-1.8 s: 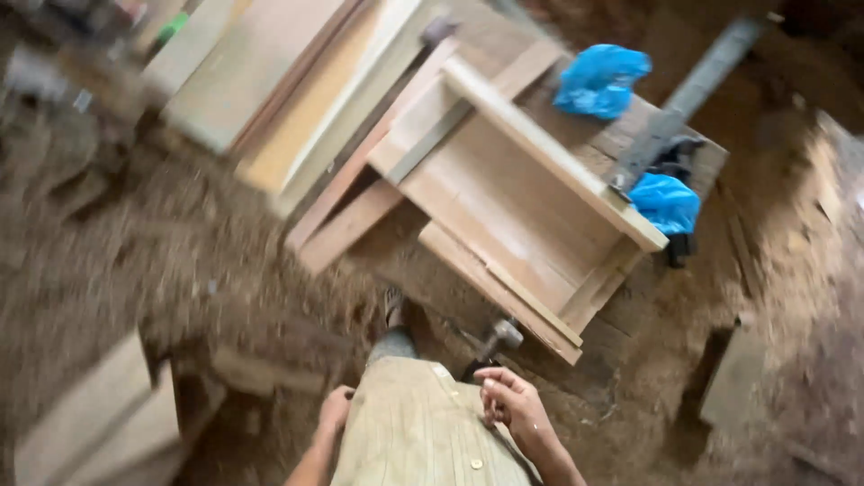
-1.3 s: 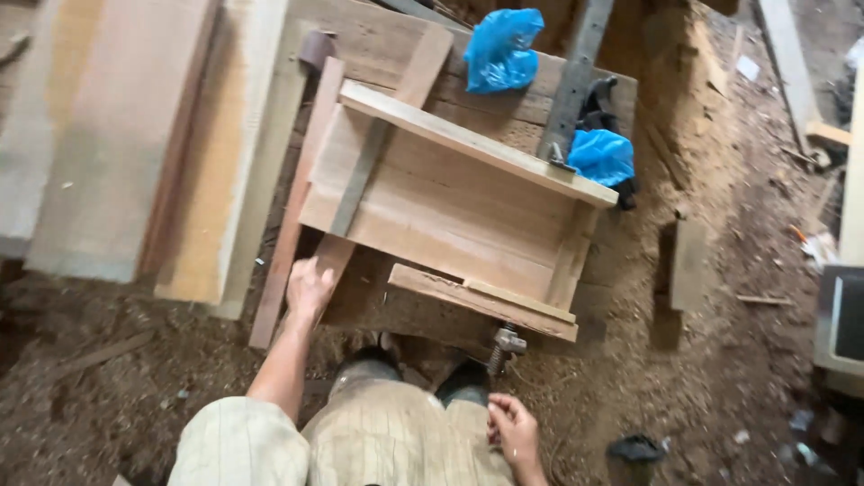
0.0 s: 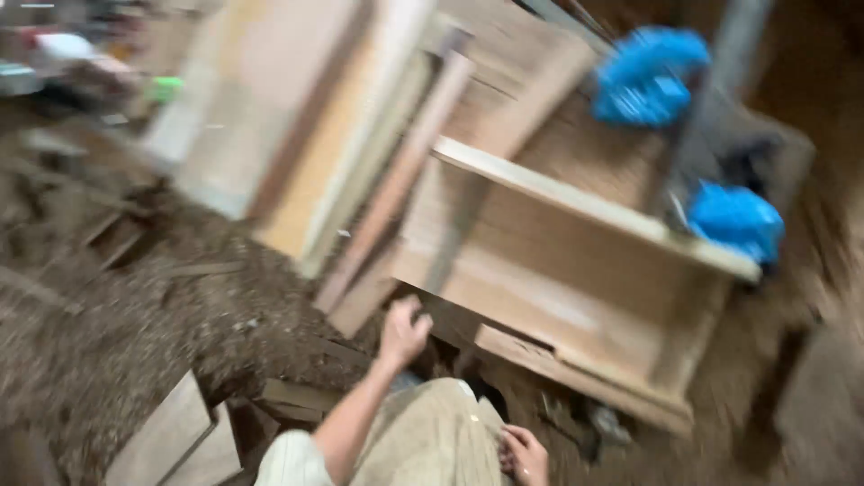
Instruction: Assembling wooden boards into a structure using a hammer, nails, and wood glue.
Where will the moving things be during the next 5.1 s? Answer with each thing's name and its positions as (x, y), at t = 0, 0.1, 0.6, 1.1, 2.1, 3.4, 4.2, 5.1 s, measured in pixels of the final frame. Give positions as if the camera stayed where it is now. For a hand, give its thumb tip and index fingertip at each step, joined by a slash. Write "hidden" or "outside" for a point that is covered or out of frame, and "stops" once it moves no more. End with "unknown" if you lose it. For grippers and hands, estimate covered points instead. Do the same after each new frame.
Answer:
white glue bottle with red nozzle: (65, 51) (65, 51) (65, 51) (65, 51) (65, 51) (65, 51) (65, 51) (32, 72)
left hand: (424, 319)/(416, 301) (393, 349)/(384, 334) (269, 442)/(276, 444) (179, 420)/(183, 421) (77, 186)/(77, 175) (189, 75)/(161, 41) (190, 66)/(160, 30) (24, 57)/(28, 74)
right hand: (507, 429)/(503, 423) (502, 410)/(499, 406) (396, 325)/(397, 325) (245, 311)/(248, 310) (251, 204)/(266, 206) (237, 22)/(242, 5) (242, 31)/(246, 11) (154, 138)/(174, 122)

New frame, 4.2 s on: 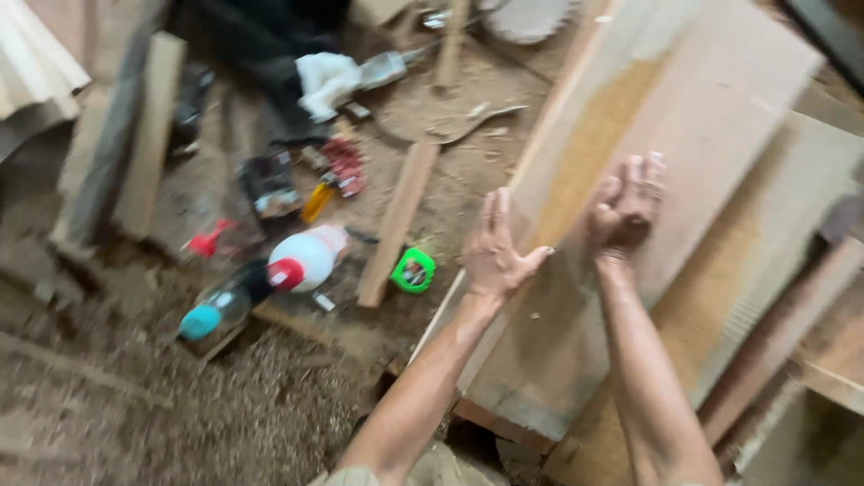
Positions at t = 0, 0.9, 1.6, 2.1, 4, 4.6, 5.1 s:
white glue bottle with red nozzle: (308, 258) (322, 264) outside outside outside outside outside
pale narrow board with yellow patch: (574, 155) (574, 155) (574, 155) (574, 155) (428, 313) (453, 219) (308, 300)
left hand: (547, 257)/(501, 193) (331, 261)/(313, 260) outside (423, 360)/(369, 307) outside/(283, 464) (336, 387)/(316, 335) outside/(214, 433)
right hand: (609, 185)/(628, 159) (496, 368)/(517, 340) outside outside outside outside outside

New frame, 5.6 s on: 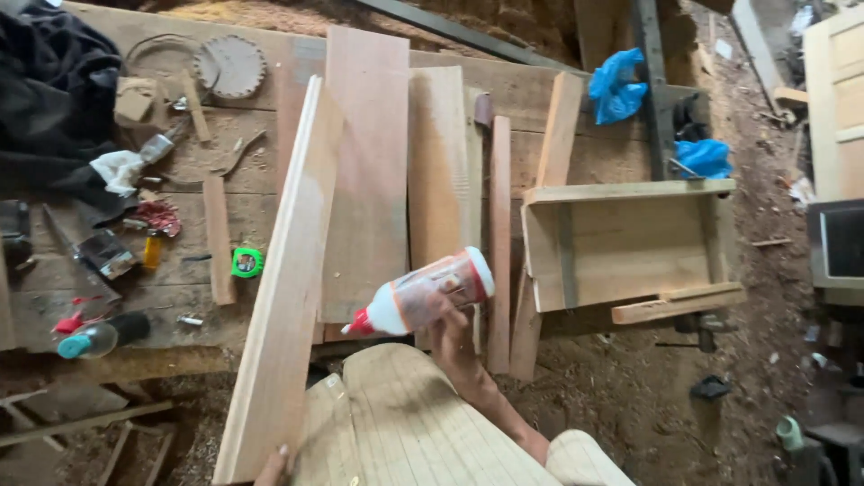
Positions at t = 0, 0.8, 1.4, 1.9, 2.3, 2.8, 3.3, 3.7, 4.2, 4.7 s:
white glue bottle with red nozzle: (425, 294) (306, 395) (316, 366) (285, 365) (277, 360) (272, 343) (319, 305) (313, 318) (298, 334) (354, 296)
pale narrow board with yellow patch: (288, 270) (300, 302) (280, 300) (290, 287) (290, 288) (283, 283) (271, 273) (278, 276) (287, 268) (301, 266)
left hand: (321, 480)/(323, 460) (307, 468)/(306, 422) (289, 457)/(297, 432) (301, 453)/(303, 420) (306, 452)/(302, 423) (299, 451)/(300, 430) (281, 449)/(276, 397) (278, 444)/(275, 402) (296, 443)/(297, 414) (306, 448)/(310, 420)
right hand: (426, 299)/(430, 283) (295, 428)/(287, 359) (315, 410)/(309, 335) (270, 416)/(266, 323) (266, 402)/(249, 338) (259, 405)/(256, 315) (301, 353)/(309, 285) (296, 372)/(288, 295) (277, 380)/(268, 325) (346, 324)/(347, 301)

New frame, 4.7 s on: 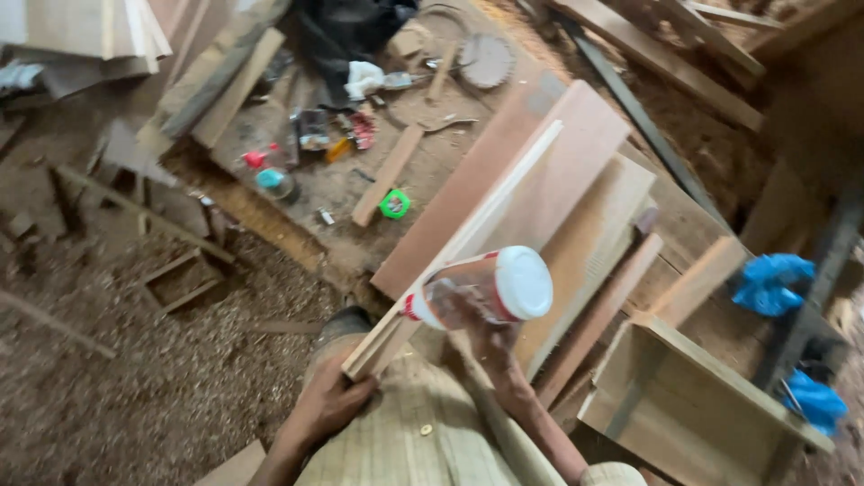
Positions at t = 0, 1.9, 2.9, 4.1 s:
white glue bottle with red nozzle: (481, 290) (495, 301) (501, 289) (520, 256)
left hand: (370, 383)/(380, 362) (383, 395)/(388, 360) (386, 401)/(386, 362) (364, 392)/(377, 346)
right hand: (461, 308)/(471, 290) (462, 336)/(505, 277) (476, 302)/(524, 259) (515, 269)/(540, 241)

